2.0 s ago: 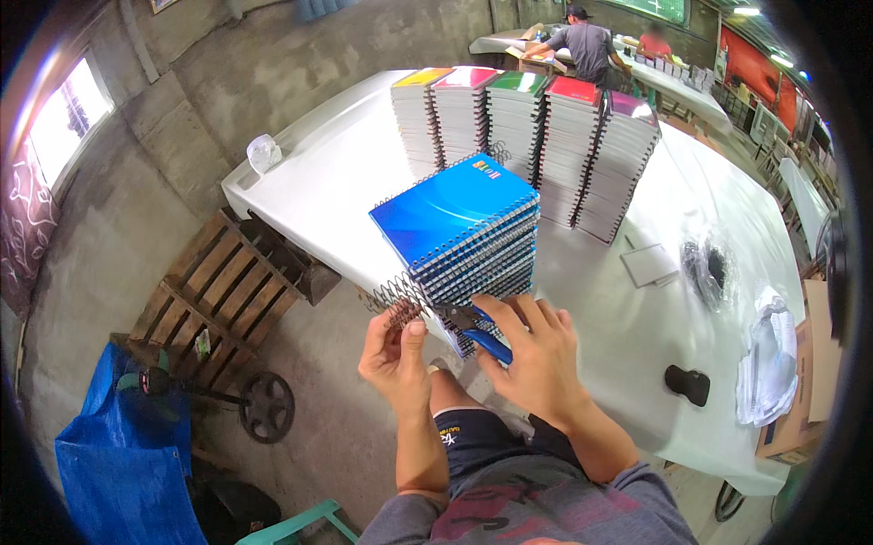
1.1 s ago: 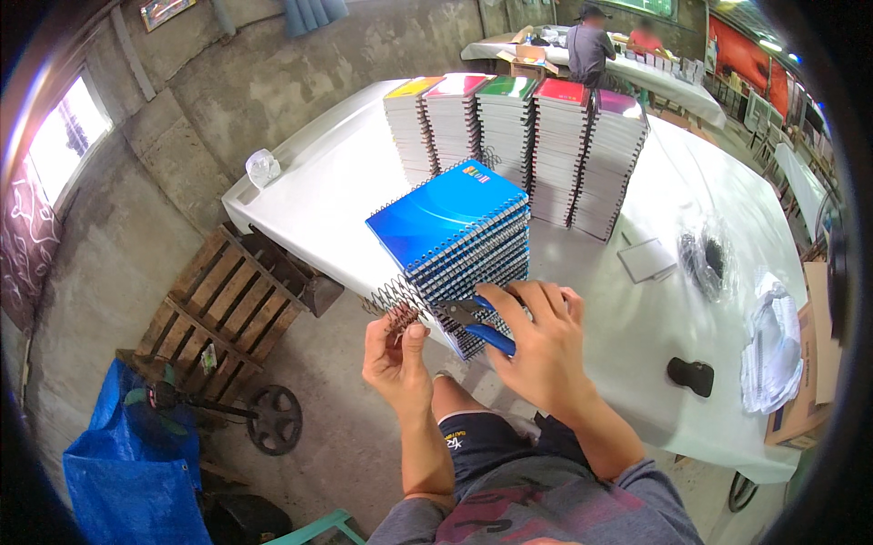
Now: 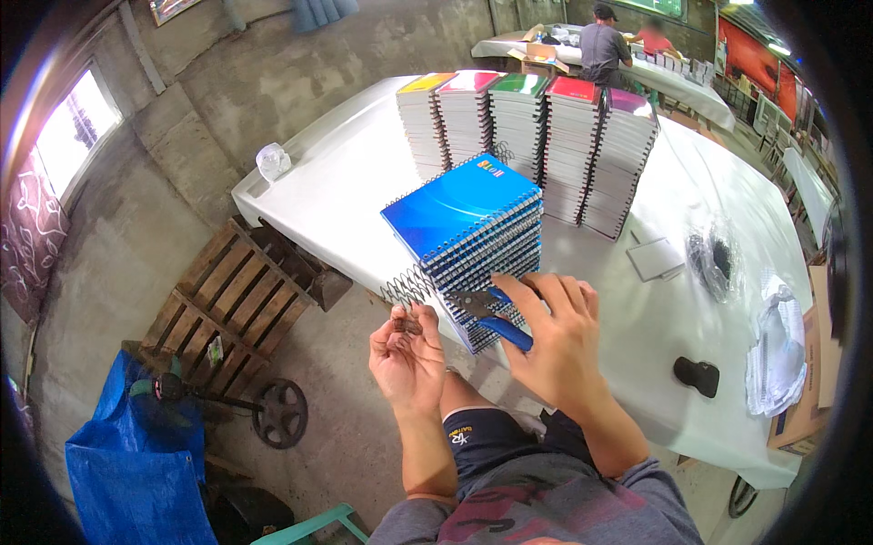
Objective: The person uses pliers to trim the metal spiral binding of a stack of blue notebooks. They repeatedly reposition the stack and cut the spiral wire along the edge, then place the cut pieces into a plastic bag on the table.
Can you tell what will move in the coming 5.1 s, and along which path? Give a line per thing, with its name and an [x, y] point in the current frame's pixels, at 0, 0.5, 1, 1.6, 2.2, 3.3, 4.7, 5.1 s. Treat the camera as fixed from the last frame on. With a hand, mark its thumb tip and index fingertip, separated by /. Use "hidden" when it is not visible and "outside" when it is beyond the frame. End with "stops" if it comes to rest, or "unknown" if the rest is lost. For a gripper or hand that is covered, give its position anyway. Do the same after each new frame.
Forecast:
blue-handled cutting pliers: [488, 311] [476, 303] [476, 308] [476, 302] [481, 301] [471, 297] [442, 296] [523, 313]
bunch of black spiral wire offcuts: [406, 327] [404, 298] [402, 297] [400, 297] [378, 324] [391, 300] hidden hidden
left hand: [380, 318]/[395, 306] [419, 292]/[420, 296] [416, 292]/[417, 297] [417, 296]/[412, 290] [361, 329]/[380, 320] [400, 286]/[398, 275] [351, 317]/[332, 295] [463, 348]/[493, 346]
right hand: [505, 333]/[501, 281] [495, 330]/[492, 277] [500, 335]/[492, 289] [495, 326]/[490, 279] [503, 326]/[495, 277] [495, 329]/[488, 281] [460, 319]/[459, 266] [529, 319]/[540, 273]

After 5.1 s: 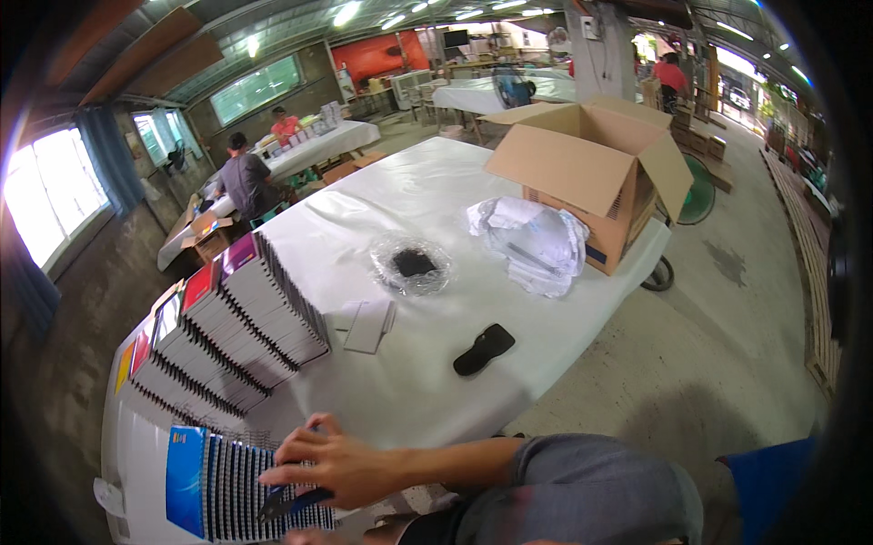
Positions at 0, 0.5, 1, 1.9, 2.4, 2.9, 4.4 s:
blue-handled cutting pliers: [291, 501] [531, 333] [571, 300] [581, 277] [579, 275] [582, 315] [261, 514]
bunch of black spiral wire offcuts: hidden [377, 395] [373, 280] hidden hidden hidden hidden
left hand: outside/[298, 537] [361, 384]/[368, 379] [354, 262]/[363, 264] [355, 257]/[361, 244] [347, 284]/[350, 272] outside [257, 523]/[202, 506]
right hand: [305, 495]/[264, 475] [531, 345]/[530, 319] [606, 320]/[629, 276] [582, 286]/[607, 257] [578, 287]/[607, 260] [599, 330]/[638, 301] [291, 525]/[250, 522]

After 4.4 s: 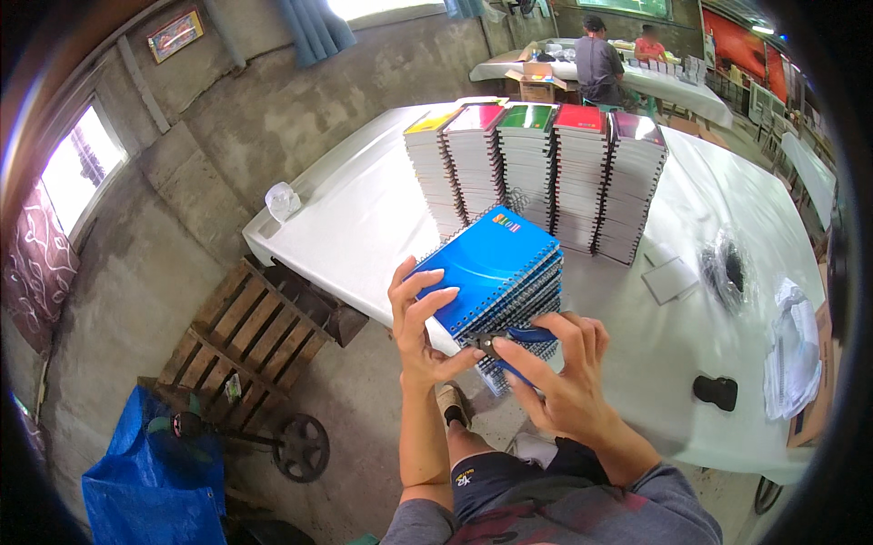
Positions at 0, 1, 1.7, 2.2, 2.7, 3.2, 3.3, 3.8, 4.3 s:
blue-handled cutting pliers: [507, 347] [502, 364] [494, 374] [496, 370] [496, 376] [496, 370] [495, 368] [496, 382] [494, 376]
left hand: [489, 350]/[451, 291] [459, 361]/[441, 289] [457, 346]/[439, 293] [455, 347]/[437, 292] stops
right hand: [515, 377]/[497, 347] [509, 391]/[499, 355] [489, 400]/[482, 357] [497, 397]/[488, 357] [491, 403]/[485, 358] [494, 396]/[490, 356] [494, 393]/[489, 355] [492, 403]/[486, 360] [497, 397]/[487, 362]

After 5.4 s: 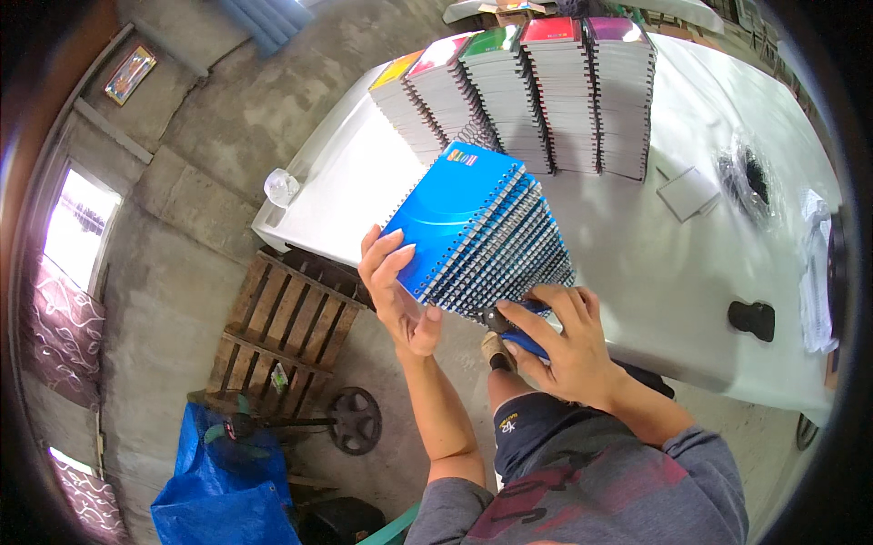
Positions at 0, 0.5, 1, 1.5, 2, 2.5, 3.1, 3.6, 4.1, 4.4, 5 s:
left hand: [449, 306]/[408, 247] [449, 304]/[400, 238] [447, 300]/[396, 236] [452, 309]/[398, 239] [443, 303]/[396, 239] [448, 302]/[393, 235] [439, 298]/[398, 236] [443, 300]/[399, 235] [440, 297]/[397, 233] stops

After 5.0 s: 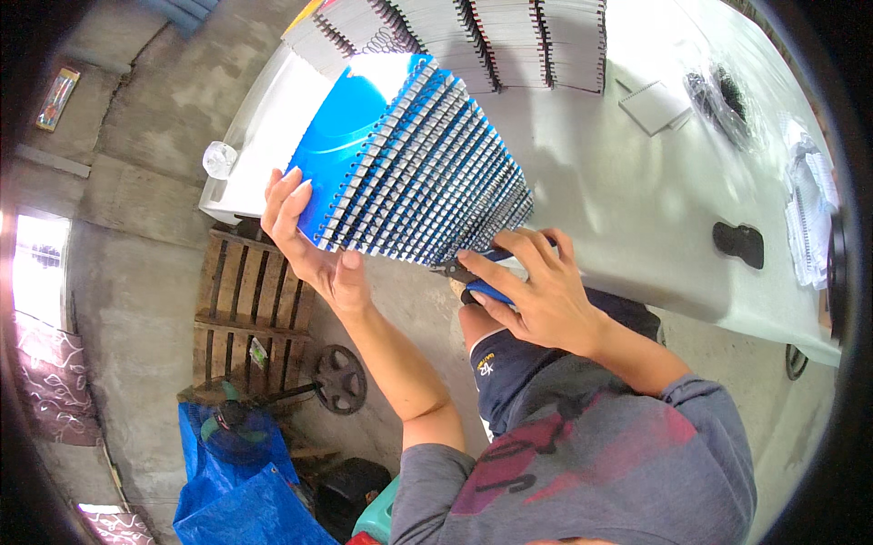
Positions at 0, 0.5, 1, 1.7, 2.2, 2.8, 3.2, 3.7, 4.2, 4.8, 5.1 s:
blue-handled cutting pliers: [475, 275] [473, 282] [475, 276] [481, 288] [481, 278] [488, 276] [483, 274] [488, 278] [488, 273] [491, 284] [495, 274]
right hand: [484, 300]/[464, 258] [479, 309]/[461, 281] [481, 300]/[463, 258] [479, 310]/[467, 263] [488, 302]/[472, 262] [493, 300]/[480, 260] [492, 300]/[475, 263] [493, 295]/[478, 262] [498, 294]/[477, 261] [491, 304]/[476, 266] [498, 299]/[482, 263]

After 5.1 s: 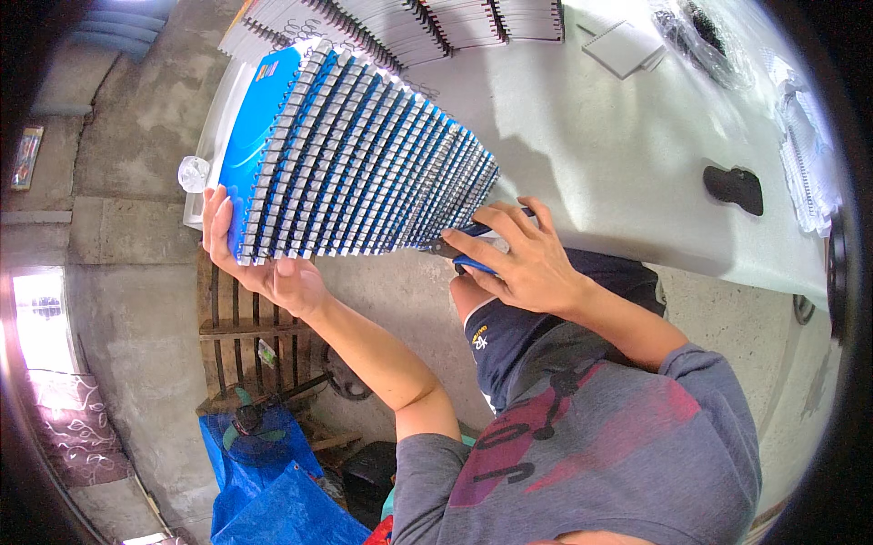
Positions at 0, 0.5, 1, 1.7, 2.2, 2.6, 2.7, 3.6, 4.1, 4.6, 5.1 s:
blue-handled cutting pliers: [464, 248] [461, 251] [468, 252] [467, 256] [467, 250] [469, 260] [469, 261] [474, 260] [475, 251] [477, 261] [476, 254]
right hand: [473, 273]/[447, 239] [470, 274]/[444, 243] [475, 273]/[455, 240] [468, 274]/[449, 248] [478, 273]/[456, 240] [470, 276]/[451, 251] [471, 278]/[455, 247] [474, 274]/[453, 244] [483, 273]/[463, 240] [482, 276]/[462, 245] [489, 275]/[470, 240]

